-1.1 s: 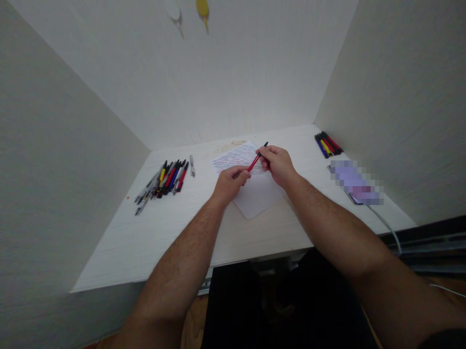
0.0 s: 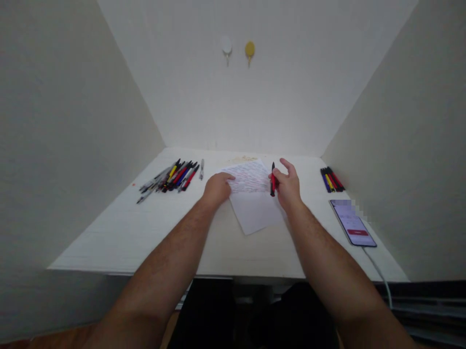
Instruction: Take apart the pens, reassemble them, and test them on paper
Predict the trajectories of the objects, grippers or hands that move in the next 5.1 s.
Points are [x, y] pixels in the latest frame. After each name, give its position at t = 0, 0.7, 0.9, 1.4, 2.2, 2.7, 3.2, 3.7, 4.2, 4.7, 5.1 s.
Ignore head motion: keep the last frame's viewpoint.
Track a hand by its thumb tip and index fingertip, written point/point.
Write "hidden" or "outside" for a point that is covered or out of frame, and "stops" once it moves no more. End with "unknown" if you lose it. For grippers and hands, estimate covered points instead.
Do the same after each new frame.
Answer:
left hand: [226, 185]/[234, 180] [237, 191]/[243, 186] [242, 191]/[243, 186] stops
right hand: [272, 170]/[278, 161] [255, 183]/[257, 189] [256, 185]/[259, 189] [257, 186]/[258, 190] [261, 185]/[262, 189] [264, 185]/[265, 188] [260, 186]/[261, 190] [265, 185]/[265, 188] [265, 185]/[265, 188] [265, 185]/[266, 188] [268, 178]/[268, 178]

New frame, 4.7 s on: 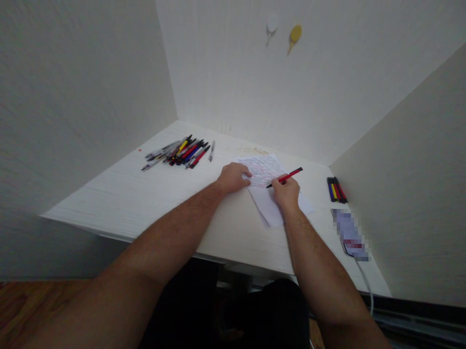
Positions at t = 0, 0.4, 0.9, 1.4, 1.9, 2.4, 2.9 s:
left hand: [249, 182]/[250, 176] [249, 182]/[249, 176] [255, 178]/[257, 179] [260, 192]/[262, 188] [260, 188]/[262, 186] stops
right hand: [275, 181]/[275, 183] [280, 174]/[279, 174] [280, 174]/[277, 168] [283, 169]/[286, 170] [283, 168]/[288, 171] [285, 168]/[290, 170] [277, 170]/[282, 170]

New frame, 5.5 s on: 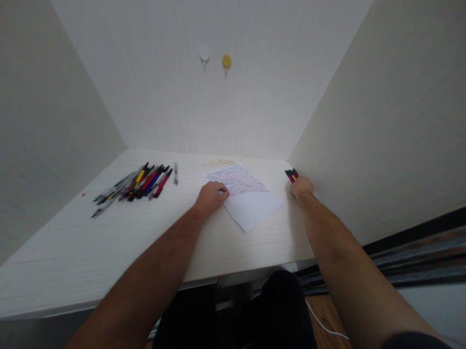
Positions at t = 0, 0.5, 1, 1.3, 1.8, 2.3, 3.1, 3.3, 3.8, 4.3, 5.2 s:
red pen barrel: [160, 188] [160, 188] [160, 188] [160, 188] [160, 188] [160, 188] hidden hidden hidden hidden [233, 184]
black pen grip section: [169, 174] [169, 174] [169, 174] [169, 174] [169, 174] [169, 174] hidden hidden hidden hidden [242, 177]
left hand: [227, 192]/[227, 193] [227, 193]/[227, 193] [226, 192]/[227, 193] [226, 192]/[227, 193] [226, 192]/[227, 193] [227, 193]/[227, 193] [187, 180]/[187, 181] [167, 182]/[165, 183] [165, 187]/[161, 185] unknown

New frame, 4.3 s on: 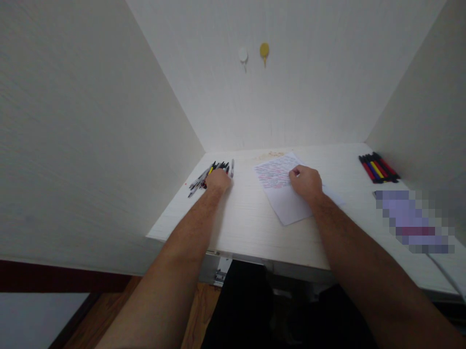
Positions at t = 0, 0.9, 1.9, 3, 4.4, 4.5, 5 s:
right hand: [293, 173]/[292, 175] [286, 162]/[289, 168] [287, 161]/[294, 171] [285, 163]/[292, 170] [285, 163]/[293, 170] [285, 164]/[292, 169] [288, 167]/[287, 162]

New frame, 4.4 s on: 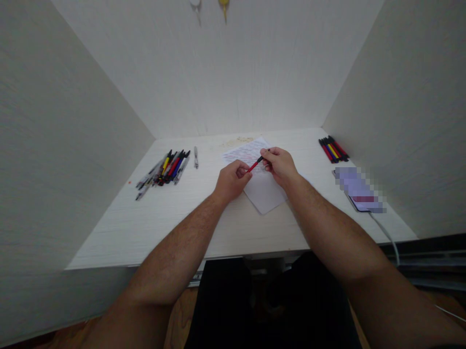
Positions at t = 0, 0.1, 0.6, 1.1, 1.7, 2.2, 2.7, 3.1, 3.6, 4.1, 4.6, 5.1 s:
red pen barrel: [252, 168] [252, 168] [253, 168] [251, 165] [250, 167] [249, 164] [252, 166] [250, 166] [248, 175] [247, 176] [246, 183] [242, 184]
black pen grip section: [261, 159] [260, 159] [261, 157] [261, 150] [274, 139] [270, 146] [275, 144] [289, 138] [269, 147] [265, 150] stops
thin ink refill: hidden hidden hidden hidden [259, 155] [256, 152] [259, 157] [270, 150] [263, 166] stops
right hand: [258, 148]/[267, 156] [259, 150]/[265, 155] [262, 153]/[260, 148] [253, 155]/[260, 159] [268, 143]/[268, 142] [260, 153]/[266, 152] [262, 150]/[268, 148] [273, 143]/[281, 142] [261, 159]/[267, 154] [259, 162]/[264, 157] stops

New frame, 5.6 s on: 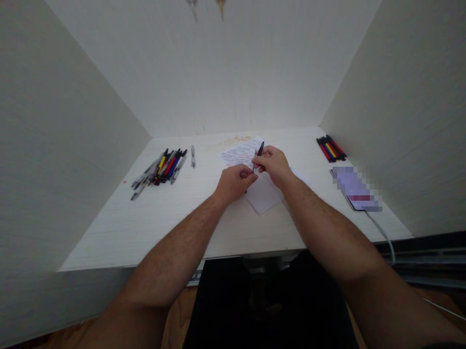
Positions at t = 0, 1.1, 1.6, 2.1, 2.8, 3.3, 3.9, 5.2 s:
black pen grip section: [261, 149] [258, 172] [251, 178] stops
thin ink refill: [254, 165] [242, 161] [261, 161] [267, 168] stops
left hand: [254, 175]/[252, 177] [244, 173]/[242, 176] [239, 164]/[237, 172] [225, 166]/[225, 168] [229, 170]/[228, 167] stops
right hand: [252, 161]/[259, 156] [258, 180]/[261, 173] [259, 162]/[262, 166] [279, 161]/[278, 161] [280, 161]/[278, 161] [278, 162]/[276, 162] [273, 159]/[271, 159] [282, 158]/[279, 159]

